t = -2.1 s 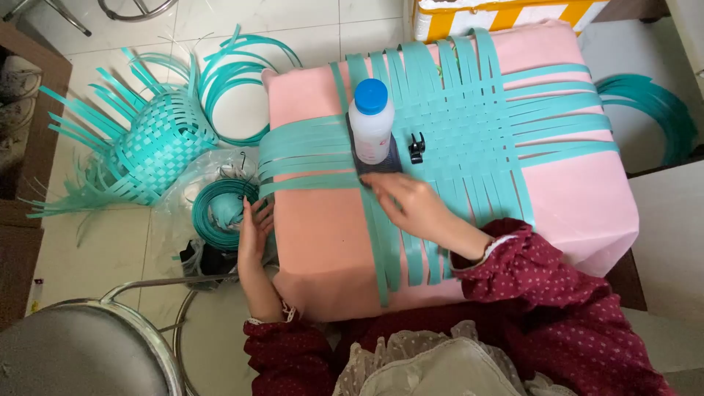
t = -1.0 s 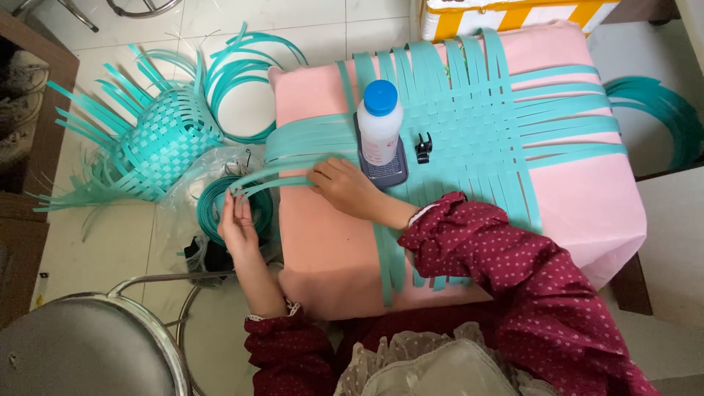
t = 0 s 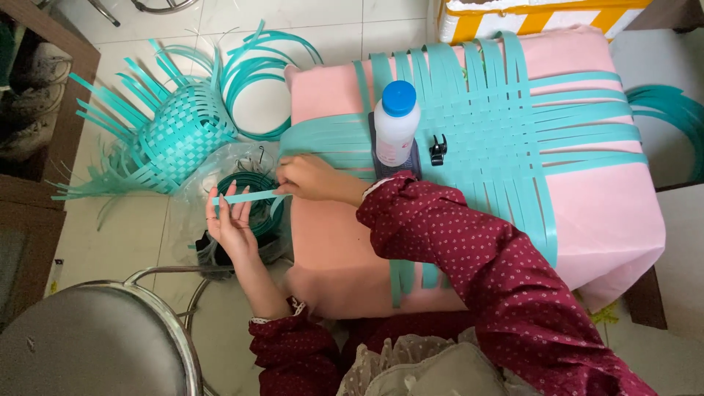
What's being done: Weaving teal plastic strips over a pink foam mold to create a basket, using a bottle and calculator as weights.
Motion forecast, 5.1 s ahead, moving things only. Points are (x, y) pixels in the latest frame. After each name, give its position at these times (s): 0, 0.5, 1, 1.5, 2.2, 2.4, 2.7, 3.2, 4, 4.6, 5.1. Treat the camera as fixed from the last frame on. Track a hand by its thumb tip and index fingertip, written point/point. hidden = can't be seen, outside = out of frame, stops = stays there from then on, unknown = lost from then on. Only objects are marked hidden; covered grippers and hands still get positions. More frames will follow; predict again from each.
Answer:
woven teal strip mat: (462, 141) (462, 139) (463, 142) (467, 142) (470, 142) (469, 142) (471, 142) (478, 139) stops
left hand: (220, 200)/(215, 190) (214, 187)/(211, 175) (249, 172)/(250, 179) (250, 176)/(247, 186) (254, 176)/(226, 170) (257, 176)/(244, 173) (261, 186)/(249, 179) (245, 180)/(251, 193) (254, 172)/(247, 175) (246, 175)/(239, 176) (234, 172)/(228, 174)
right hand: (275, 193)/(288, 187) (269, 169)/(277, 166) (304, 175)/(299, 164) (370, 198)/(363, 180) (373, 199)/(361, 180) (375, 197)/(361, 177) (377, 197)/(361, 178) (380, 195)/(364, 177) stops

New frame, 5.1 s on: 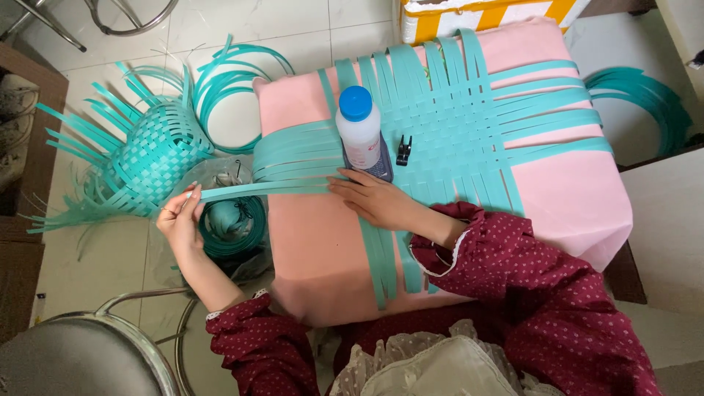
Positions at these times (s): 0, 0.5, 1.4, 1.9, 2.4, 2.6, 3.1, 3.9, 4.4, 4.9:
left hand: (200, 190)/(194, 192) (199, 187)/(194, 189) (174, 157)/(134, 135) (191, 187)/(146, 173) (188, 190)/(146, 184) (185, 190)/(142, 183) (175, 187)/(133, 180) (224, 183)/(228, 194) (245, 180)/(250, 188) (236, 187)/(259, 199)
right hand: (346, 202)/(328, 188) (346, 202)/(328, 192) (350, 205)/(329, 192) (350, 203)/(332, 191) (348, 200)/(333, 191) (311, 219)/(295, 189) (303, 237)/(286, 201) stops

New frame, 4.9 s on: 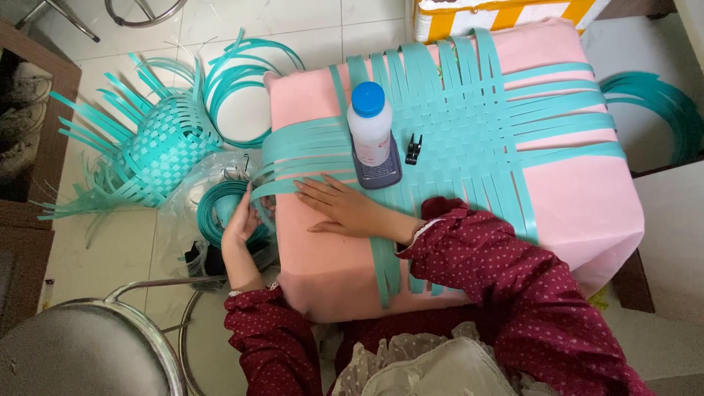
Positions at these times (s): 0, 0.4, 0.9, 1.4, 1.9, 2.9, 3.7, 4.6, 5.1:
woven teal strip mat: (438, 139) (437, 139) (439, 139) (439, 139) (439, 139) (478, 136) (565, 138) (575, 139) (579, 134)
white bottle with blue cap: (370, 126) (370, 126) (370, 126) (370, 126) (370, 126) (407, 124) (518, 125) (525, 126) (531, 124)
dark calculator: (377, 168) (377, 168) (377, 168) (377, 168) (377, 168) (416, 166) (503, 165) (507, 167) (511, 165)
small black clip: (414, 150) (414, 150) (414, 150) (414, 150) (414, 150) (452, 147) (548, 147) stops
left hand: (246, 181)/(267, 193) (214, 189)/(209, 187) (229, 197)/(243, 207) (268, 215)/(279, 221) (323, 236)/(282, 192) (422, 195)/(388, 127) (510, 199)/(472, 129) (442, 167)/(422, 127) (442, 166)/(421, 127)
right hand: (310, 232)/(295, 197) (310, 233)/(296, 196) (310, 232)/(297, 197) (310, 233)/(297, 198) (323, 244)/(313, 236) (470, 129)/(470, 98) (563, 131)/(561, 98) (596, 113)/(604, 69) (500, 170)/(569, 92)

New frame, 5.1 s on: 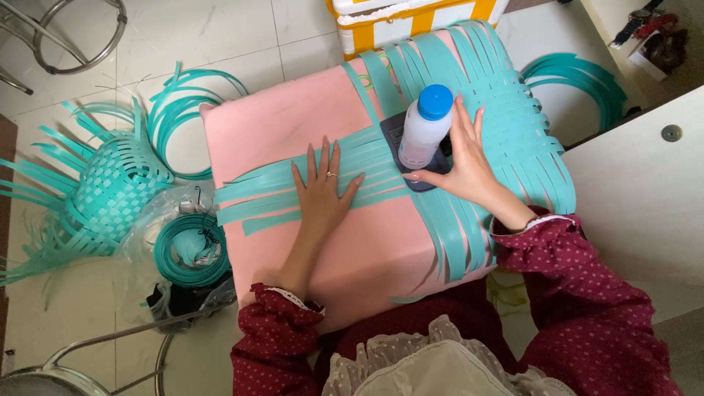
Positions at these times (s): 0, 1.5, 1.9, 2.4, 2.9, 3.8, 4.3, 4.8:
left hand: (362, 177)/(336, 142) (352, 179)/(329, 145) (352, 178)/(329, 144) (361, 186)/(328, 144) (361, 187)/(328, 147) (362, 186)/(329, 144) (362, 187)/(330, 145) (324, 174)/(308, 137)
right hand: (409, 174)/(449, 95) (320, 132)/(356, 98) (381, 237)/(372, 199) (379, 238)/(364, 198) (376, 173)/(320, 134) (389, 164)/(337, 148) (379, 170)/(337, 140) (339, 193)/(325, 166)

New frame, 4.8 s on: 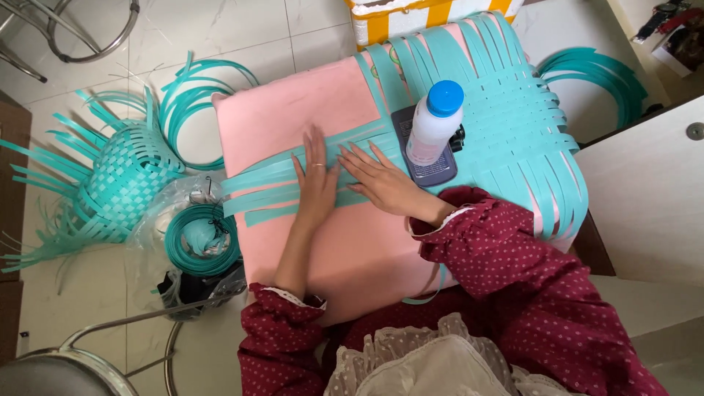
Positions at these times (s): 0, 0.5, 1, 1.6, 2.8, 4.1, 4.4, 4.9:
woven teal strip mat: (484, 126) (484, 126) (484, 126) (484, 126) (484, 126) (479, 128) (472, 131) (464, 135)
white bottle with blue cap: (436, 124) (436, 124) (436, 124) (436, 124) (436, 124) (436, 124) (419, 130) (412, 134)
dark calculator: (428, 164) (428, 164) (428, 164) (428, 164) (428, 164) (428, 164) (415, 171) (411, 174)
small black clip: (456, 137) (456, 137) (456, 137) (456, 137) (456, 137) (456, 137) (444, 141) (437, 144)
left hand: (336, 167)/(321, 129) (347, 240)/(334, 204) (343, 237)/(313, 217) (329, 232)/(304, 204) (333, 201)/(309, 175) (328, 201)/(303, 174) (322, 207)/(296, 180) (312, 209)/(288, 181)
right hand: (350, 187)/(337, 159) (349, 185)/(336, 161) (347, 184)/(335, 161) (347, 186)/(335, 163) (344, 203)/(331, 186) (484, 133)/(489, 99) (476, 142)/(479, 108) (572, 103)/(567, 111)

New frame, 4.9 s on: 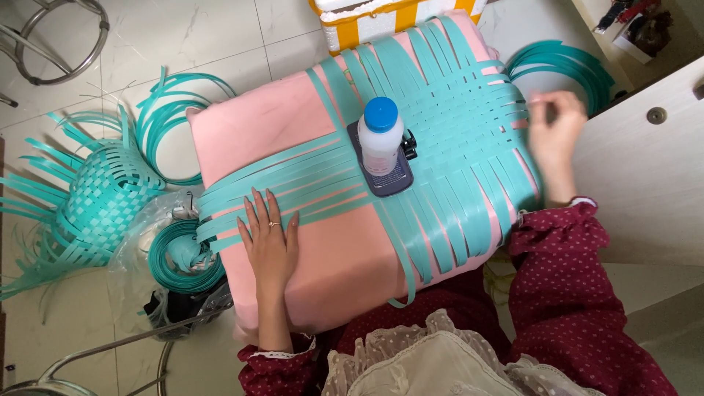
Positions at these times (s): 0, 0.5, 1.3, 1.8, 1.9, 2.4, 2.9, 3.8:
left hand: (295, 218)/(268, 192) (295, 219)/(270, 191) (304, 235)/(290, 209) (289, 213)/(277, 220) (289, 214)/(264, 221) (291, 220)/(272, 196) stops
right hand: (538, 96)/(533, 104) (530, 104)/(532, 116) (535, 106)/(537, 119) (536, 104)/(538, 117) (535, 104)/(538, 117) (538, 102)/(541, 115) (541, 101)/(542, 114) (534, 104)/(547, 111)

